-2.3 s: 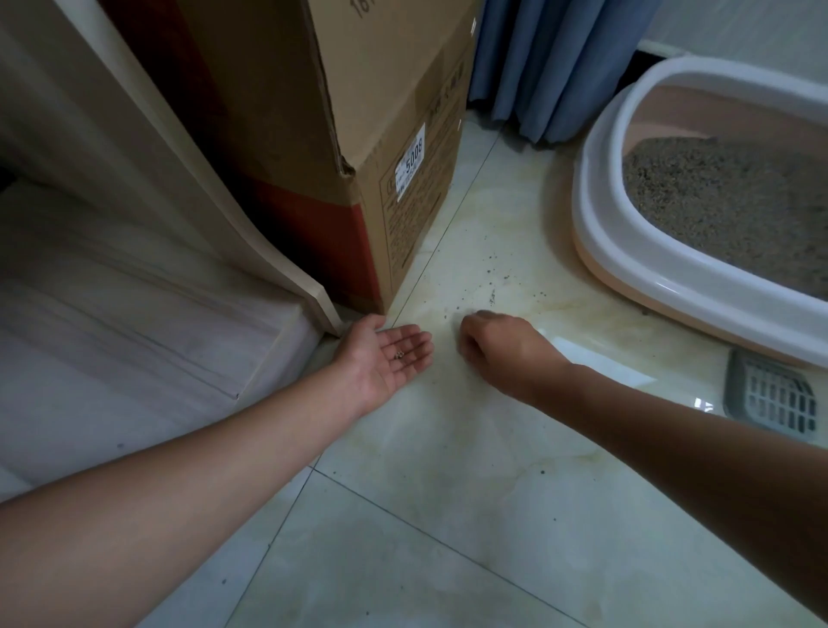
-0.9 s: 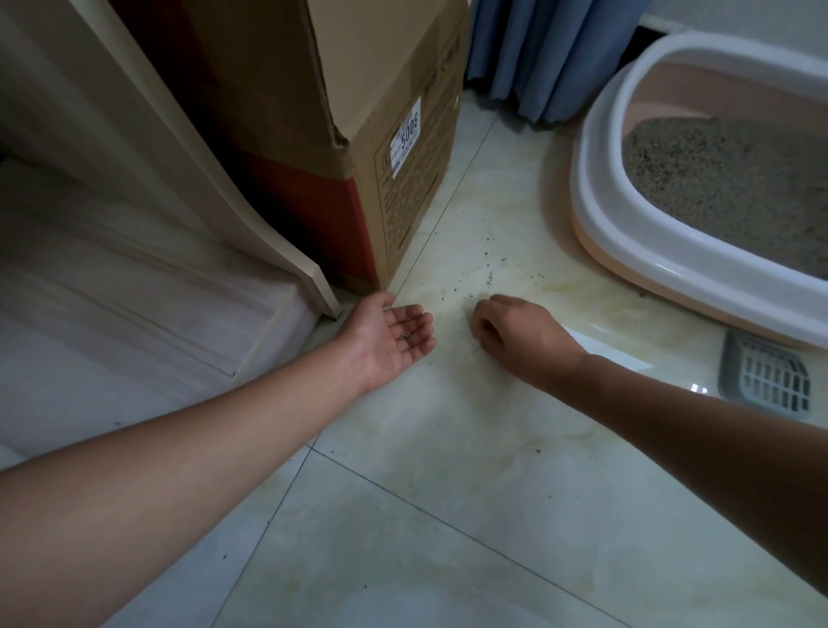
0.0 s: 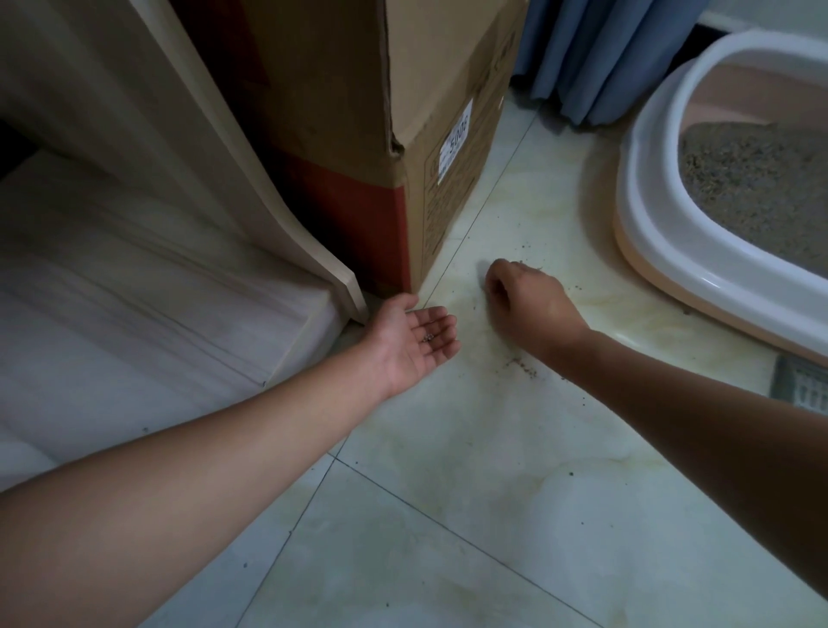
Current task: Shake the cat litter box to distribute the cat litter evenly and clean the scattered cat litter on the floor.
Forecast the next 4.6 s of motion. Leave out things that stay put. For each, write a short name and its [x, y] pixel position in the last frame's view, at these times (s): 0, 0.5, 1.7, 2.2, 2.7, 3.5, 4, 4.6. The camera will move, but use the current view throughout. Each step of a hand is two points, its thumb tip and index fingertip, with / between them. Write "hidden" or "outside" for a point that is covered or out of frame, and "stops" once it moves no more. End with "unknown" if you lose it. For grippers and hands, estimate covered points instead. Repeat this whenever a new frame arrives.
small bunch of cat litter granules: [428, 342] [426, 342] [432, 340] [436, 339] [445, 342] [445, 338] [458, 337] [464, 329]
left hand: [421, 303]/[446, 317] [421, 307]/[450, 319] [423, 307]/[449, 318] [426, 303]/[454, 316] [433, 308]/[467, 318] [435, 304]/[466, 314] [449, 299]/[480, 314] [454, 298]/[486, 308]
right hand: [501, 286]/[500, 295] [489, 299]/[484, 295] [523, 272]/[525, 272] [541, 274]/[535, 269] [492, 297]/[474, 298] [545, 284]/[537, 289] [499, 307]/[495, 312] [534, 301]/[521, 295]

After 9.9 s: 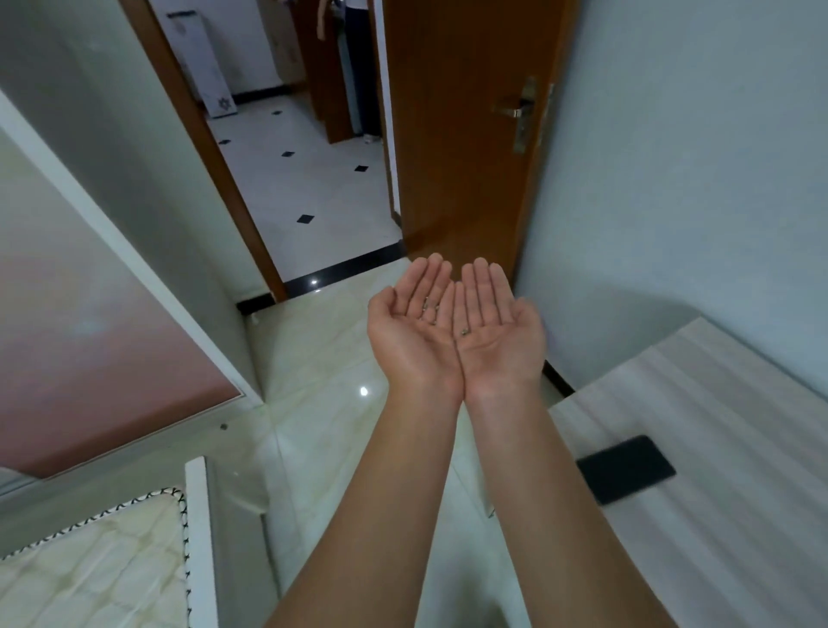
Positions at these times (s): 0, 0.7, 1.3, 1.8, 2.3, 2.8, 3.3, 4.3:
small bunch of cat litter granules: [430, 306] [354, 173] [388, 120] [442, 106] [480, 117] [493, 133] [498, 183] [493, 294]
left hand: [398, 290]/[431, 262] [333, 160]/[358, 147] [372, 109]/[391, 100] [428, 96]/[448, 88] [471, 110]/[490, 104] [486, 125]/[506, 121] [492, 174]/[510, 173] [493, 285]/[505, 290]
right hand: [512, 296]/[481, 267] [407, 168]/[389, 148] [431, 120]/[417, 104] [480, 109]/[472, 96] [509, 126]/[508, 112] [521, 144]/[521, 131] [522, 196]/[523, 184] [511, 308]/[512, 298]

